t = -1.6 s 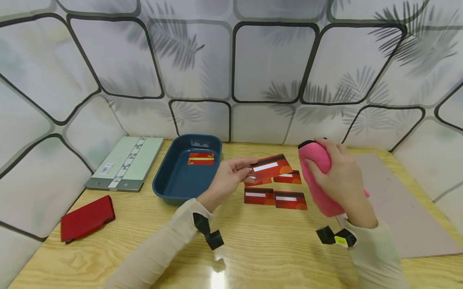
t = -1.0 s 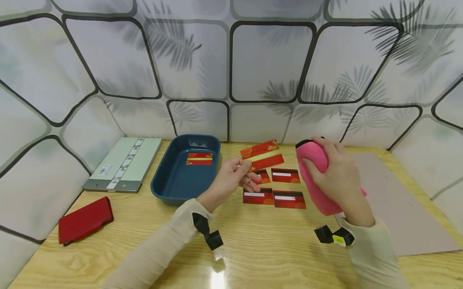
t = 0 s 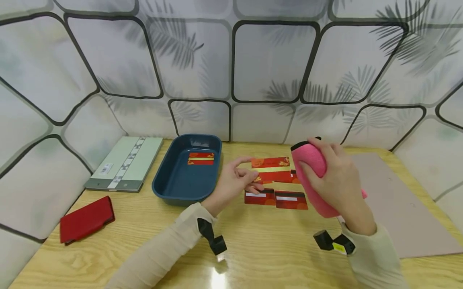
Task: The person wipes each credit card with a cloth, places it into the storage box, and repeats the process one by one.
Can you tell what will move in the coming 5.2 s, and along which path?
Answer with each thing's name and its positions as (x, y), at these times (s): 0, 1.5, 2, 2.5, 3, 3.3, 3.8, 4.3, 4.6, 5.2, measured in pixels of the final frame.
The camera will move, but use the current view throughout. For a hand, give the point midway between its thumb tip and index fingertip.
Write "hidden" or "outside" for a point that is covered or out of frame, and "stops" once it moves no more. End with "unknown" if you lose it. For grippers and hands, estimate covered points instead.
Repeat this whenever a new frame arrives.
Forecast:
pink cloth with black trim: (315, 178) (290, 188) (305, 182) (289, 188) (297, 185) (305, 182) (290, 187) (287, 189) (298, 184) (283, 189)
red credit card with gold stripe: (271, 170) (267, 174) (275, 172) (266, 177) (271, 176) (275, 176) (268, 179) (266, 182) (272, 180) (264, 181)
left hand: (258, 165) (269, 170) (267, 173) (268, 174) (267, 175) (265, 178) stops
right hand: (305, 151) (280, 165) (295, 157) (278, 166) (285, 162) (295, 156) (279, 164) (277, 165) (289, 160) (274, 168)

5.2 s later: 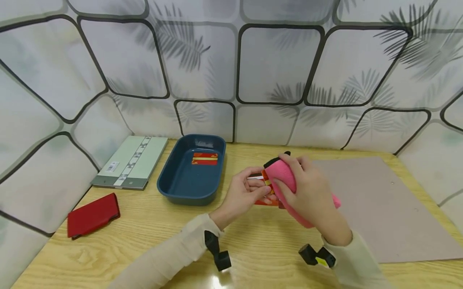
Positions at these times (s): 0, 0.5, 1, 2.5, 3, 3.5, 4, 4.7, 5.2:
pink cloth with black trim: (287, 189) (292, 187) (310, 180) (307, 181) (306, 182) (307, 182) (308, 181) stops
red credit card with gold stripe: (268, 181) (271, 181) (278, 176) (204, 156) stops
left hand: (269, 179) (270, 178) (265, 176) (190, 151) (191, 152) (196, 152) (208, 147) (244, 158) (261, 172)
right hand: (277, 168) (282, 165) (301, 156) (297, 158) (297, 159) (297, 159) (299, 158) stops

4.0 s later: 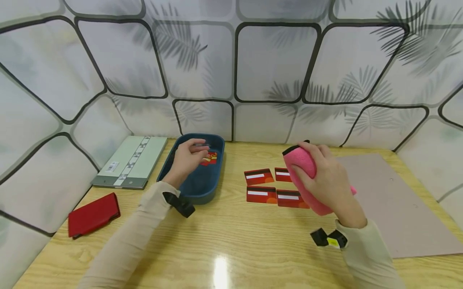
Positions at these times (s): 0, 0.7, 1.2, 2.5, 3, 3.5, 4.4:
red credit card with gold stripe: (258, 177) (258, 177) (258, 177) (261, 175) (259, 173) (256, 170) (266, 171)
left hand: (207, 146) (242, 157) (260, 170) (256, 176) (255, 175) (249, 166) (254, 165)

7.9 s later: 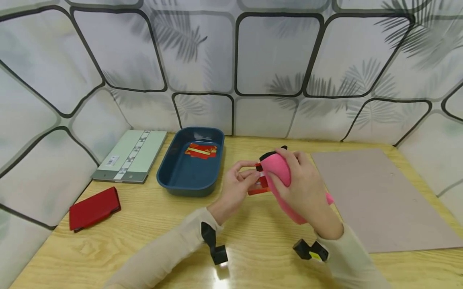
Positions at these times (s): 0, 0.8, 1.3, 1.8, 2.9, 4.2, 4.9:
pink cloth with black trim: (282, 185) (290, 183) (281, 186) (292, 182) (277, 187) (284, 187) (314, 175)
red credit card with gold stripe: (263, 177) (267, 174) (263, 179) (268, 174) hidden (266, 179) (272, 172)
right hand: (273, 162) (280, 158) (272, 163) (282, 158) (266, 168) (274, 164) (305, 149)

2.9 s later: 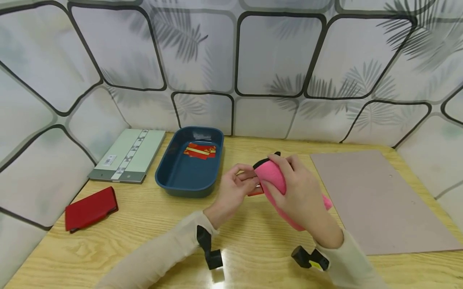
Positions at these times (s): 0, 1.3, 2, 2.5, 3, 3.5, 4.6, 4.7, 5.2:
pink cloth with black trim: (277, 189) (285, 189) (314, 177) (320, 174) (319, 175) (312, 179) (292, 187) (288, 189) (280, 191)
red credit card with gold stripe: hidden (266, 180) (273, 174) (272, 181) (267, 167) (270, 174) (267, 173) (265, 174) (264, 177)
left hand: (257, 175) (263, 174) (258, 174) (257, 175) (258, 181) (260, 179) (265, 169) stops
right hand: (266, 170) (275, 166) (306, 151) (315, 146) (313, 147) (304, 151) (282, 163) (278, 165) (269, 170)

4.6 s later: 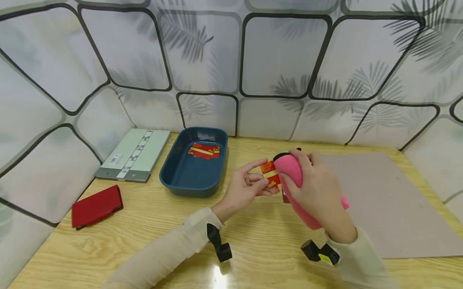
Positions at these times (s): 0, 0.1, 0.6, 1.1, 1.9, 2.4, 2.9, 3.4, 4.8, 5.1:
pink cloth with black trim: (297, 188) (293, 190) (284, 192) (289, 190) (298, 186) (284, 193) (290, 190) (303, 184) stops
red credit card with gold stripe: (271, 173) (269, 175) (268, 178) (267, 180) (272, 179) (271, 181) (269, 183) (272, 176) (273, 178) (273, 179)
right hand: (286, 164) (282, 166) (273, 171) (278, 168) (287, 163) (271, 173) (277, 169) (288, 163) (289, 163) (292, 162)

